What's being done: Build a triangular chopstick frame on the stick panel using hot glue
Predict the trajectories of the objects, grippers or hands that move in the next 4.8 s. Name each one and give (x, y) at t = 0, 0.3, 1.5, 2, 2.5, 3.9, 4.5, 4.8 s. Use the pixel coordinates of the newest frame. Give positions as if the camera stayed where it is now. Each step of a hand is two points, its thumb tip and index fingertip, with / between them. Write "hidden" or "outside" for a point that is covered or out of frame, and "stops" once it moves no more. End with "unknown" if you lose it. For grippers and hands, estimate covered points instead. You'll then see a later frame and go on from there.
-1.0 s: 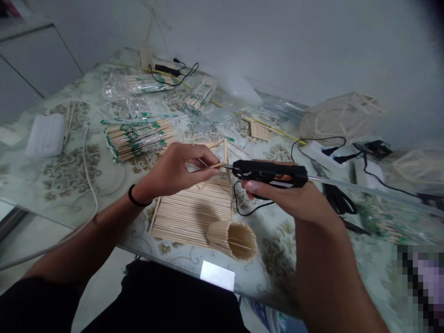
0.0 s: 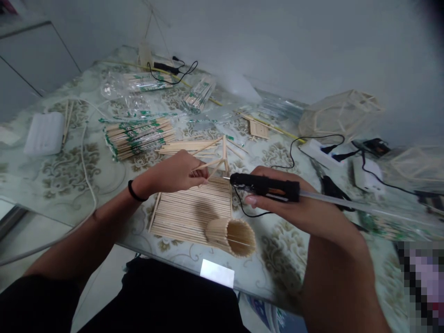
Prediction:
black hot glue gun: (265, 187) (242, 201) (220, 203) (265, 198) (255, 171) (246, 201) (243, 205) (243, 205)
left hand: (205, 182)/(203, 185) (205, 182)/(202, 184) (193, 187)/(198, 184) (172, 179)/(172, 164) (179, 183)/(185, 171) (214, 188)/(213, 191) (221, 199)/(224, 201) (212, 191)/(215, 194)
right hand: (240, 197)/(256, 197) (226, 209)/(237, 209) (212, 208)/(214, 204) (253, 204)/(251, 203) (247, 175)/(238, 186) (238, 206)/(227, 198) (233, 210)/(225, 206) (234, 210)/(233, 211)

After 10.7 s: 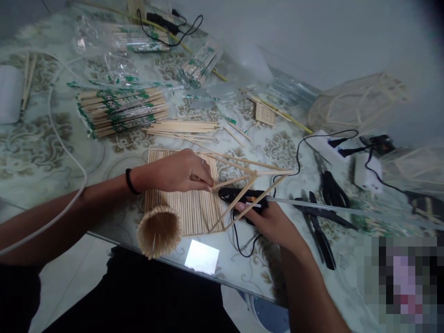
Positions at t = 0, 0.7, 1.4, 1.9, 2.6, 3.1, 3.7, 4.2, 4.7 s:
black hot glue gun: (243, 197) (240, 199) (234, 201) (234, 201) (235, 201) (235, 200) (260, 198) (397, 262) (334, 263)
left hand: (212, 190)/(211, 195) (212, 189)/(213, 195) (212, 190)/(214, 195) (212, 190)/(213, 196) (212, 190)/(213, 196) (210, 186)/(211, 193) (206, 186)/(206, 190) (217, 180)/(212, 185) (220, 185)/(224, 189)
right hand: (233, 203)/(235, 209) (229, 204)/(227, 202) (220, 206)/(220, 201) (220, 206)/(216, 197) (222, 206)/(219, 198) (222, 205)/(221, 196) (244, 204)/(244, 204) (341, 252)/(328, 230) (290, 237)/(295, 231)

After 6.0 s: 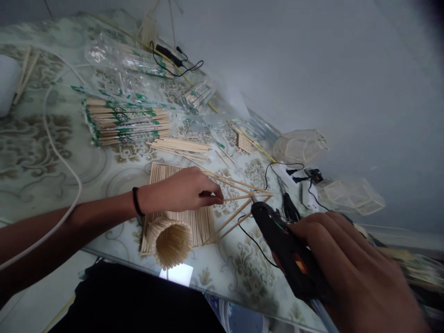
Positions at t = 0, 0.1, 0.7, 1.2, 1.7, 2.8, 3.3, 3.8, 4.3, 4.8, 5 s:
black hot glue gun: (288, 250) (289, 250) (278, 246) (294, 247) (296, 240) (321, 238) (343, 250) (288, 203) (251, 189) (264, 191) (256, 190)
left hand: (219, 203)/(218, 203) (219, 203)/(218, 203) (219, 203)/(218, 204) (219, 203)/(217, 204) (219, 203)/(218, 203) (219, 202)/(219, 205) (219, 201)/(216, 204) (214, 175)/(201, 182) (188, 140)/(186, 143) (185, 146)/(180, 148) (193, 139)/(186, 138)
right hand: (291, 246)/(284, 246) (292, 245)/(284, 244) (288, 243)/(277, 238) (281, 243)/(281, 240) (273, 233)/(281, 235) (282, 237)/(290, 241) (301, 245)/(294, 224) (277, 206)/(278, 220) (245, 191)/(242, 202) (260, 192)/(257, 191) (255, 199)/(256, 189)

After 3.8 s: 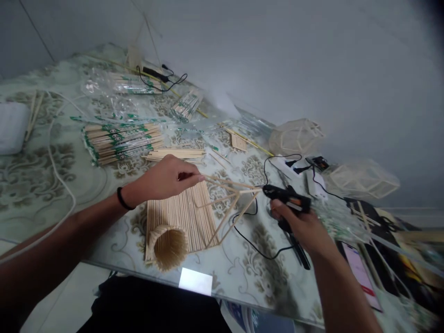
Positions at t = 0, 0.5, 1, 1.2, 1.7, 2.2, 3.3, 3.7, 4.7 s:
black hot glue gun: (286, 197) (251, 188) (267, 188) (260, 188) (272, 197) stops
single wooden chopstick: hidden hidden hidden (189, 129) (288, 90) (298, 174) (243, 192) (286, 189) (262, 255)
black-handled metal shears: (297, 244) (297, 244) (297, 244) (297, 244) (297, 244) (297, 244) (297, 244) (297, 244) (299, 229)
left hand: (205, 179)/(195, 187) (179, 150)/(178, 152) (178, 155)/(175, 158) (183, 148)/(177, 148) (252, 160)/(239, 158) (230, 156)/(228, 154) (189, 173)/(189, 167) (265, 142)/(256, 154) (270, 278)/(256, 278)
right hand: (274, 201)/(279, 216) (243, 190)/(243, 202) (259, 189)/(257, 189) (257, 197)/(256, 187) (299, 185)/(290, 177) (295, 169)/(276, 181) (243, 200)/(244, 212) (278, 188)/(274, 195) (293, 239)/(292, 220)

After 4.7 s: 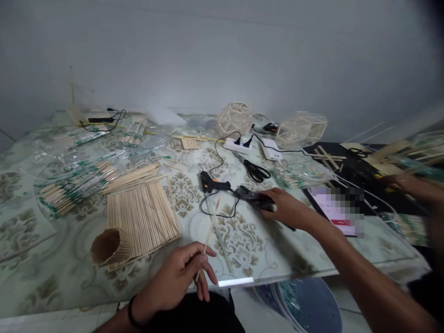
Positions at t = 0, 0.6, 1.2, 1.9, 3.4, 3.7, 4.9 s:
single wooden chopstick: (209, 236) (210, 236) (205, 226) (218, 218) (171, 193) (169, 189) (169, 193)
black-handled metal shears: (257, 199) (235, 211) (228, 200) (240, 196) (174, 174) (180, 172) (183, 177)
left hand: (209, 252)/(214, 259) (205, 249)/(212, 258) (199, 244)/(205, 254) (214, 240)/(222, 253) (159, 178)/(161, 177) (163, 176)/(162, 178) (167, 176)/(166, 180)
right hand: (258, 210)/(255, 193) (238, 215)/(235, 205) (229, 205)/(235, 208) (208, 212)/(212, 215) (167, 185)/(172, 188) (167, 186)/(170, 187) (168, 193)/(170, 191)

